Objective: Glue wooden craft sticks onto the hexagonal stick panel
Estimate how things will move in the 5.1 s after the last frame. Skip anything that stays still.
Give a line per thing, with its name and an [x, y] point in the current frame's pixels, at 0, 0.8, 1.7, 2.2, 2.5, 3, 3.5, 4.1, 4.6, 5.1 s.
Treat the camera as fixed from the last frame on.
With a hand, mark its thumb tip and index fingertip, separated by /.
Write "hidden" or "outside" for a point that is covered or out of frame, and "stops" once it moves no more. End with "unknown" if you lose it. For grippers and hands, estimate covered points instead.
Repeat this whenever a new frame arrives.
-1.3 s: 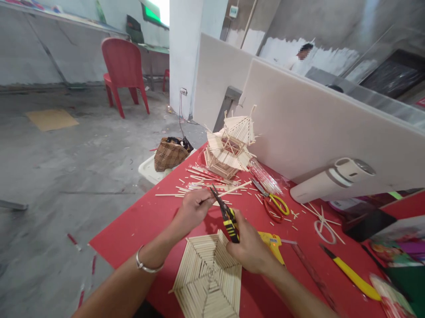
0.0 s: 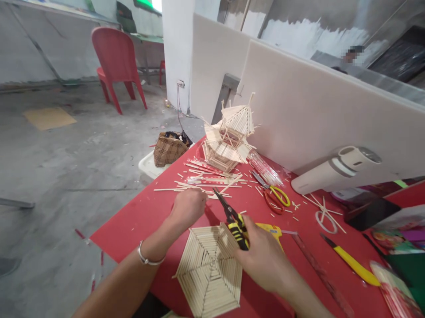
black and yellow cutting pliers: [234, 221] [250, 193] stops
yellow hot glue gun: [272, 232] [272, 232] [274, 234] [267, 237] [251, 234] [254, 223] [239, 215] [232, 212] [234, 210] [242, 215]
wooden craft stick: [210, 197] [206, 195] [212, 210] [210, 220] [207, 220] [197, 225] [198, 228] [194, 225] [196, 223] [217, 205]
left hand: [204, 197]/[202, 207] [209, 197]/[211, 203] [218, 207]/[217, 211] [212, 221]/[210, 225] [206, 222]/[206, 227] [201, 222]/[199, 229] [196, 227]/[194, 231] [197, 225]/[194, 224] [199, 222]/[196, 220] [210, 211]/[214, 211]
right hand: [244, 250]/[242, 234] [257, 205]/[253, 191] [279, 254]/[278, 246] [262, 253]/[262, 250] [249, 252]/[253, 248] [252, 243]/[253, 234] [244, 225]/[250, 221] [244, 221]/[245, 214] [246, 221]/[247, 215] [252, 226]/[256, 219]

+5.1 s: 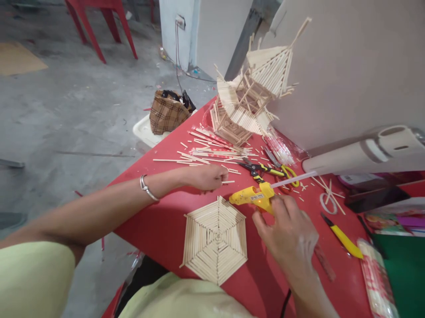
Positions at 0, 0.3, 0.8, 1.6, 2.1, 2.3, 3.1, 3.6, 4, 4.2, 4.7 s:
yellow hot glue gun: [258, 196] [256, 197] [246, 195] [246, 196] [238, 198] [234, 200] [212, 207] [214, 207] [233, 206] [274, 213] [285, 219]
wooden craft stick: [224, 182] [227, 184] [227, 183] [227, 183] [227, 183] [227, 183] [227, 185] [227, 184] [227, 183] [227, 184] [205, 195]
left hand: [217, 188]/[221, 187] [221, 195]/[215, 188] [219, 196]/[215, 193] [219, 197]/[214, 193] [218, 194]/[215, 193] [219, 193]/[214, 193] [219, 195]/[215, 194] [220, 196]/[215, 195] [220, 197]/[215, 194] [230, 194]/[221, 188] [200, 196]/[199, 196]
right hand: [264, 207]/[269, 200] [262, 209]/[268, 201] [253, 205]/[256, 197] [254, 202]/[256, 196] [245, 205]/[248, 199] [244, 208]/[244, 200] [224, 213]/[223, 206] [226, 213]/[225, 205] [232, 217]/[241, 208] [265, 223]/[277, 218] [275, 226]/[282, 218]

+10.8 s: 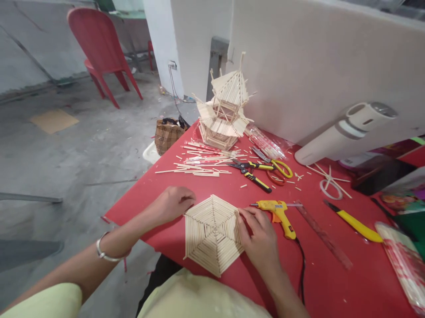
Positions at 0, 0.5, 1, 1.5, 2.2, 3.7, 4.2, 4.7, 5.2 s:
left hand: [190, 201]/[194, 206] [178, 218]/[182, 216] [182, 211]/[185, 209] [180, 204]/[185, 202] [179, 202]/[184, 206] [179, 202]/[184, 204] [178, 202]/[183, 205] [179, 200]/[184, 203] [192, 170]/[197, 173]
right hand: [242, 219]/[237, 210] [240, 221]/[236, 210] [238, 224]/[236, 212] [238, 224]/[236, 213] [237, 220]/[233, 211] [237, 220]/[233, 211] [236, 221]/[232, 212] [237, 220]/[233, 211] [232, 209]/[227, 201]

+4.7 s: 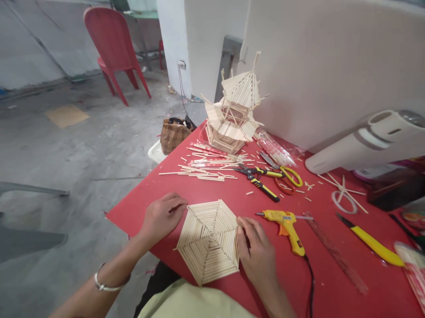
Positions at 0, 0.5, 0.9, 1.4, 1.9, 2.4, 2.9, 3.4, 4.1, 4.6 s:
left hand: [182, 204]/[187, 207] [197, 174]/[202, 176] [200, 173]/[202, 179] [200, 175]/[201, 180] [200, 176]/[199, 183] [201, 177]/[202, 183] [186, 196]/[184, 203] [183, 242]/[183, 231] [183, 223]/[183, 217] [191, 211]/[191, 207]
right hand: [242, 230]/[238, 220] [237, 218]/[233, 209] [226, 207]/[221, 200] [227, 207]/[222, 202] [231, 199]/[226, 196] [244, 191]/[241, 187] [243, 216]/[237, 208] [243, 237]/[236, 223] [249, 239]/[243, 221] [244, 225]/[235, 209]

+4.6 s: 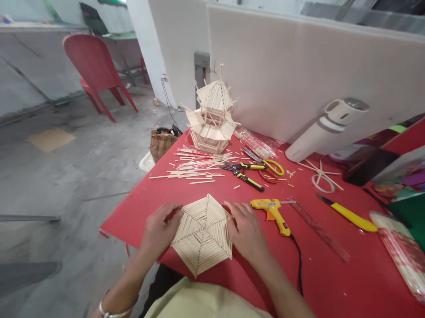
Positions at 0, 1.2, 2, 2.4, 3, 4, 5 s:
wooden craft stick: hidden hidden hidden hidden [196, 175] [201, 198] [201, 199]
left hand: [181, 210]/[182, 207] [187, 210]/[191, 205] [185, 184]/[189, 186] [188, 176]/[190, 182] [187, 176]/[189, 181] [182, 199]/[186, 205] [184, 198]/[186, 205]
right hand: [233, 216]/[224, 204] [226, 202]/[207, 189] [229, 190]/[222, 188] [218, 185]/[214, 187] [206, 177]/[205, 178] [217, 191]/[211, 193] [218, 195]/[209, 198]

